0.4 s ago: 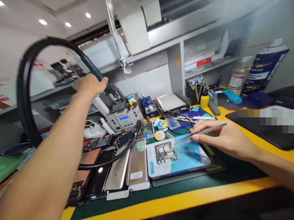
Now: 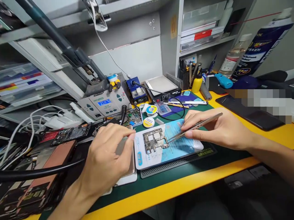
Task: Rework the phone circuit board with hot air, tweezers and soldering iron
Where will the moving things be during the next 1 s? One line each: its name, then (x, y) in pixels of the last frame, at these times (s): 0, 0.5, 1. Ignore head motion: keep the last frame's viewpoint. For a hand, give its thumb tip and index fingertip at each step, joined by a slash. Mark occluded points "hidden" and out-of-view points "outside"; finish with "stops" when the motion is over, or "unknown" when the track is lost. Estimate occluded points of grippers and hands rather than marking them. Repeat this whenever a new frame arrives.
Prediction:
metal tweezers: (195, 127) (191, 133) (190, 135)
left hand: (133, 134)/(135, 135) (136, 146)/(140, 134) (138, 150)/(141, 138)
right hand: (183, 138)/(180, 134) (180, 145)/(173, 139) (181, 148)/(170, 142)

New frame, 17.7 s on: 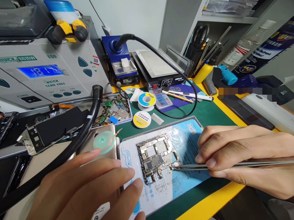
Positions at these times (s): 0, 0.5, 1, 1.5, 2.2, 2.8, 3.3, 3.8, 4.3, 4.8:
metal tweezers: (239, 164) (239, 164) (233, 125) (238, 119) (276, 149) (247, 161) (247, 163) (248, 162) (250, 163) (247, 160)
right hand: (209, 174)/(209, 178) (210, 173)/(211, 179) (215, 140)/(218, 136) (233, 112)/(214, 128) (260, 178)/(238, 149) (218, 191)/(222, 168) (209, 187)/(217, 175) (204, 186)/(214, 173) (204, 187)/(215, 173) (202, 186)/(213, 177)

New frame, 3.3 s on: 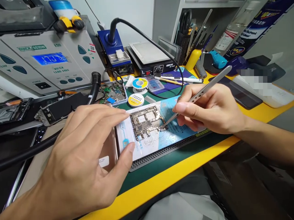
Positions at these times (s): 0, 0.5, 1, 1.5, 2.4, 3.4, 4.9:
metal tweezers: (197, 97) (198, 97) (198, 96) (198, 96) (197, 97) (198, 93) (240, 53)
left hand: (129, 144)/(127, 119) (130, 145)/(130, 119) (130, 145)/(129, 121) (132, 148)/(132, 121) stops
right hand: (169, 113)/(185, 119) (166, 113)/(183, 119) (166, 114)/(184, 118) (168, 118)/(183, 121) (167, 118)/(183, 121) (170, 114)/(184, 118) (216, 41)/(199, 61)

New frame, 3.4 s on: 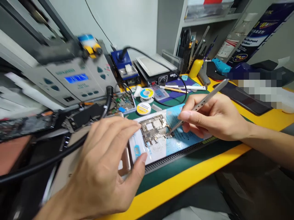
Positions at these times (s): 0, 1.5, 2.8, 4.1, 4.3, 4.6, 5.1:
hot air gun handpiece with black hose: (33, 9) outside hidden hidden hidden hidden hidden
metal tweezers: (199, 106) (238, 66) (260, 54) (223, 69) (223, 62) (197, 85) (191, 78)
solder wire spool with blue and yellow label: (147, 95) (147, 95) (147, 95) (144, 89) (147, 88) (160, 87) (167, 91)
left hand: (141, 154)/(144, 130) outside unknown
right hand: (176, 124)/(189, 126) (213, 58)/(200, 74) (253, 35)/(233, 51) (208, 60)/(199, 64) (199, 66)/(191, 71) (175, 93)/(178, 100) (167, 91)/(164, 94)

